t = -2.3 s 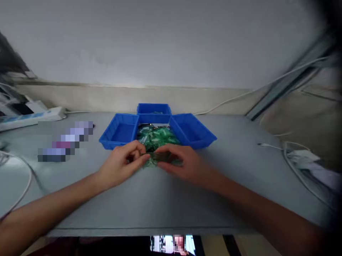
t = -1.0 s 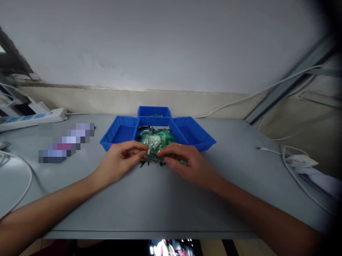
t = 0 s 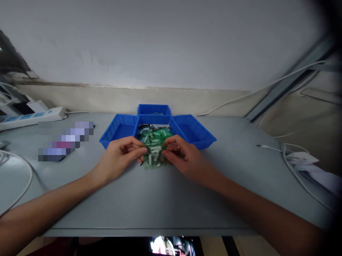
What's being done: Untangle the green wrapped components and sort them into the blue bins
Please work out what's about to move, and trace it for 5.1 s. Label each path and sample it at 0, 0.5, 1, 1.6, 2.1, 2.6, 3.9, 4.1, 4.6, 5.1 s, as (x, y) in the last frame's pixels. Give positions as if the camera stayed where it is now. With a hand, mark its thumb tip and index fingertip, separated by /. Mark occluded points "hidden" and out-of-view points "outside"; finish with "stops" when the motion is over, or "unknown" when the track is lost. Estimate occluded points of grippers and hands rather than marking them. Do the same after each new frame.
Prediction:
small green plastic bag of pale components: (154, 156) (154, 157) (154, 154) (152, 153) (150, 151) (151, 154) (153, 153) (152, 157) (154, 156) (152, 149)
left hand: (147, 150)/(145, 151) (146, 150)/(146, 150) (146, 147)/(144, 150) (146, 148)/(143, 152) (146, 149)/(143, 144) (148, 157)/(148, 142) (146, 153)/(146, 134) (144, 157)/(149, 149) (145, 159)/(148, 157) (142, 151)/(135, 161)
right hand: (164, 152)/(164, 150) (164, 152)/(167, 152) (165, 151)/(169, 152) (171, 154)/(165, 156) (185, 187)/(183, 183) (157, 164)/(157, 158) (163, 153)/(158, 149) (161, 156)/(157, 145) (165, 154)/(158, 155) (161, 155)/(161, 160)

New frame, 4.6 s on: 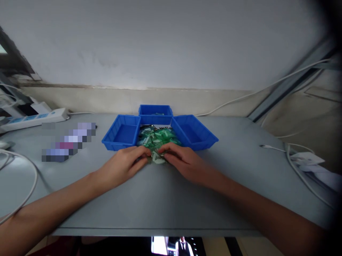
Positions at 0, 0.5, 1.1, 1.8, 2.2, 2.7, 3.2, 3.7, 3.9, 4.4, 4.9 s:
small green plastic bag of pale components: (157, 156) (155, 150) (154, 114) (159, 113) stops
small bright green plastic bag of components: hidden hidden hidden hidden (167, 140) (157, 151) (162, 168) (163, 170) (163, 169) (163, 165) (160, 169)
left hand: (147, 159)/(150, 157) (144, 151)/(138, 161) (144, 146)/(137, 159) (151, 173)/(143, 177) (153, 172)/(148, 174) (151, 160)/(143, 163) (155, 172)/(146, 176) (155, 172)/(149, 175) (155, 172)/(148, 175) (156, 168)/(147, 172) (154, 168)/(144, 172)
right hand: (167, 154)/(160, 155) (163, 156)/(164, 160) (161, 117)/(159, 116) (158, 142)/(154, 131) (165, 130)/(156, 127) (158, 152)/(156, 144) (174, 145)/(174, 127) (173, 167)/(165, 140) (173, 163)/(164, 140) (169, 156)/(163, 139) (162, 159)/(153, 158)

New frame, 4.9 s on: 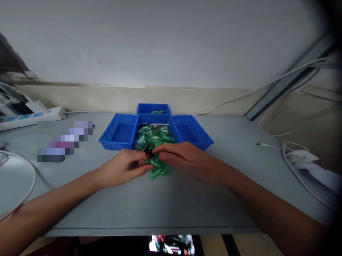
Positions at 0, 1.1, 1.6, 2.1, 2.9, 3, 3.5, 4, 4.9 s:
small bright green plastic bag of components: (158, 168) (154, 169) (156, 171) (152, 174) (157, 163) (157, 165) (154, 166) (153, 167) (157, 158)
left hand: (151, 167)/(141, 172) (150, 173)/(147, 172) (152, 175)/(155, 172) (151, 178)/(150, 176) (151, 167)/(150, 168) (151, 166)/(150, 164) (144, 168)/(141, 174) (142, 169)/(140, 173) (145, 161)/(154, 154)
right hand: (159, 157)/(150, 157) (163, 169)/(158, 169) (164, 175)/(165, 173) (163, 172)/(155, 173) (162, 167)/(162, 168) (161, 169)/(164, 170) (161, 168)/(168, 170) (162, 168)/(167, 171) (162, 162)/(165, 160)

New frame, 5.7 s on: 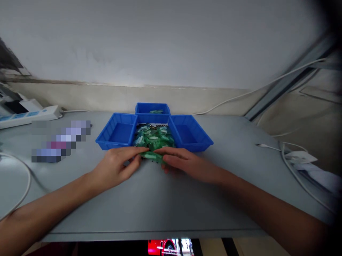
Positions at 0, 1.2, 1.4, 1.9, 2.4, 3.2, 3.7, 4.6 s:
small bright green plastic bag of components: (153, 156) (156, 164) (155, 164) (155, 163) (154, 165) (154, 165) (155, 161) (154, 150)
left hand: (140, 157)/(149, 150) (148, 164)/(154, 146) (148, 164)/(154, 144) (149, 163)/(150, 154) (149, 165)/(149, 159) (149, 164)/(145, 162) (149, 164)/(141, 169) (146, 155)/(145, 131)
right hand: (163, 158)/(153, 158) (162, 161)/(155, 153) (161, 162)/(155, 154) (160, 167)/(168, 169) (160, 166)/(170, 169) (160, 165)/(171, 169) (162, 163)/(163, 161) (164, 158)/(165, 157)

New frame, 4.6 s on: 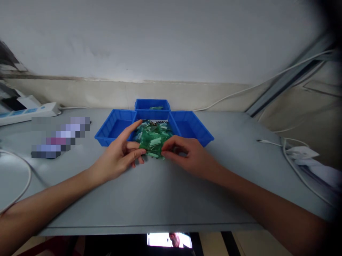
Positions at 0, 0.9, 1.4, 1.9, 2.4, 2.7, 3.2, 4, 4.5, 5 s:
small bright green plastic bag of components: (153, 146) (153, 156) (158, 155) (156, 152) (156, 153) (157, 158) (157, 152) (153, 149) stops
left hand: (145, 150)/(144, 126) (151, 173)/(154, 167) (149, 166)/(153, 154) (146, 157)/(149, 141) (149, 160)/(142, 159) (150, 168)/(153, 163) (146, 151)/(146, 143) (148, 155)/(146, 142) (138, 156)/(147, 150) (145, 156)/(143, 162)
right hand: (163, 153)/(164, 153) (157, 177)/(149, 154) (161, 159)/(157, 163) (160, 155)/(166, 162) (160, 154)/(180, 161) (153, 173)/(156, 165) (163, 156)/(163, 160) (163, 153)/(164, 148) (167, 156)/(159, 152) (162, 155)/(167, 159)

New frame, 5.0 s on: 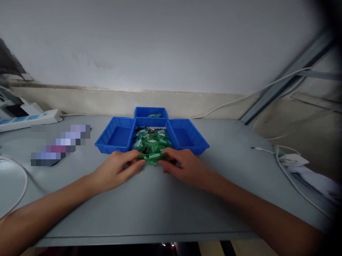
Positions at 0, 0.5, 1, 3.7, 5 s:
left hand: (143, 163)/(141, 169) (142, 164)/(139, 171) (144, 163)/(134, 175) (141, 164)/(146, 167) (143, 163)/(149, 145)
right hand: (160, 163)/(164, 166) (159, 165)/(164, 168) (157, 167)/(170, 171) (184, 202)/(174, 188) (152, 162)/(144, 146)

